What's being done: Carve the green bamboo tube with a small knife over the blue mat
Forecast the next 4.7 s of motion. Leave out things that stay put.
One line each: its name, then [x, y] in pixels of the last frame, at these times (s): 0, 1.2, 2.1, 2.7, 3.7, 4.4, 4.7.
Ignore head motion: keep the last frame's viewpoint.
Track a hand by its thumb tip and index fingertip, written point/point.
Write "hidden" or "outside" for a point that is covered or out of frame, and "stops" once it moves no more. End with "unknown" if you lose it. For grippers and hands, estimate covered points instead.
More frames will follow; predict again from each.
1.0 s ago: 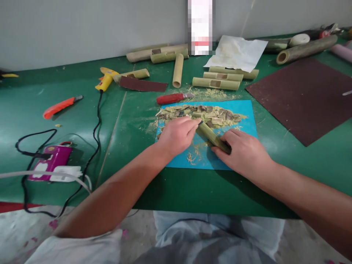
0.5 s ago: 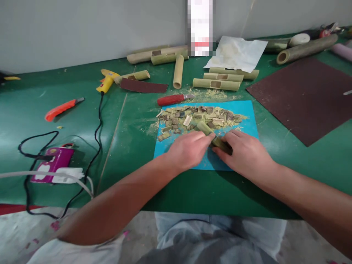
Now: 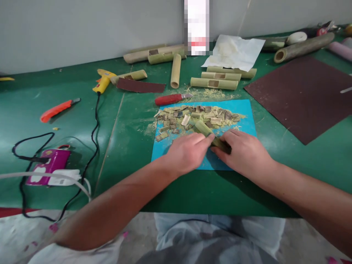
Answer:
small folded piece of sandpaper: hidden [202, 125] [202, 124] [200, 122] [211, 136] hidden hidden
left hand: [204, 137]/[208, 130] [204, 133]/[207, 128] [200, 130]/[203, 123] [201, 130]/[205, 124] [203, 133]/[208, 128] stops

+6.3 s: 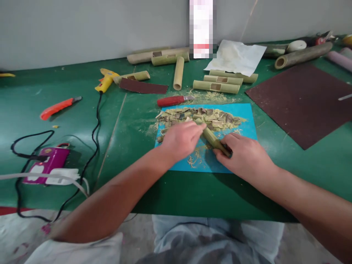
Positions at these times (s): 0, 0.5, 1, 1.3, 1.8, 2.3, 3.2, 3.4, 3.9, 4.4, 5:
left hand: [200, 130]/[204, 125] [195, 124]/[200, 120] [196, 128]/[200, 122] [198, 130]/[203, 124] [204, 139]/[209, 133] [208, 142]/[212, 137] [204, 135]/[208, 129] [205, 136]/[210, 130] [206, 139]/[211, 133] [202, 137]/[207, 130] [205, 138]/[209, 132]

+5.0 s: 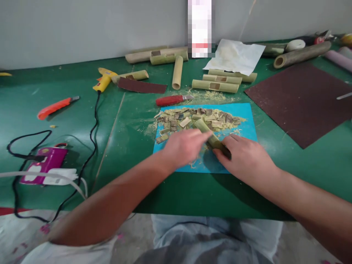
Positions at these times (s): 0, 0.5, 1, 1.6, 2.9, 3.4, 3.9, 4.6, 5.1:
left hand: [204, 137]/[209, 131] [206, 136]/[211, 131] [206, 138]/[212, 133] [201, 131]/[205, 125] [211, 143]/[217, 137] [207, 139]/[212, 132] [204, 136]/[209, 130] stops

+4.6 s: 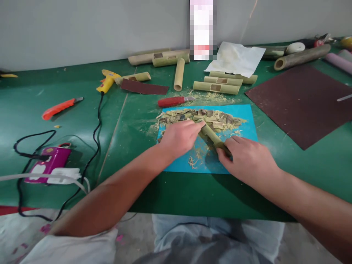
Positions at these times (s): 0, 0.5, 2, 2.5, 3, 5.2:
small folded piece of sandpaper: [204, 125] hidden [210, 131] hidden hidden hidden

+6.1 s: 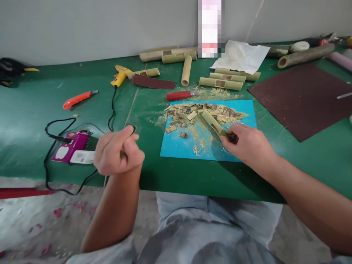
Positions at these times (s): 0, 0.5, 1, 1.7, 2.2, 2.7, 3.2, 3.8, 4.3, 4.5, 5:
small folded piece of sandpaper: [133, 129] hidden hidden hidden hidden [258, 69] [206, 113] [208, 114] [208, 115] [210, 117] [207, 113]
left hand: [127, 140]/[132, 129] [189, 122]/[198, 116] [216, 128]/[218, 126] [212, 127]/[214, 124] [210, 123]/[213, 120] [256, 66]/[254, 73] [203, 114]/[208, 112] [208, 121]/[212, 119] stops

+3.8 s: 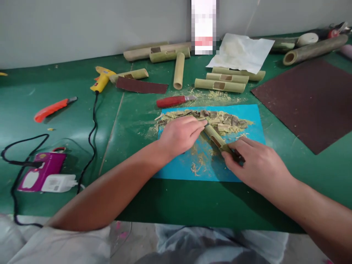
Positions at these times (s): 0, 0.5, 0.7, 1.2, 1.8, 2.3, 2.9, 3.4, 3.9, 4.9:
small folded piece of sandpaper: [206, 124] [207, 125] [209, 128] [205, 124] [211, 133] [206, 124] [212, 134] [220, 145] stops
left hand: [208, 134]/[211, 129] [207, 134]/[211, 130] [207, 135]/[212, 131] [206, 134]/[210, 129] [207, 135]/[211, 129] [205, 133]/[210, 127] [207, 136]/[212, 130] [213, 145]/[218, 139] [214, 146]/[219, 140] [211, 144]/[217, 138]

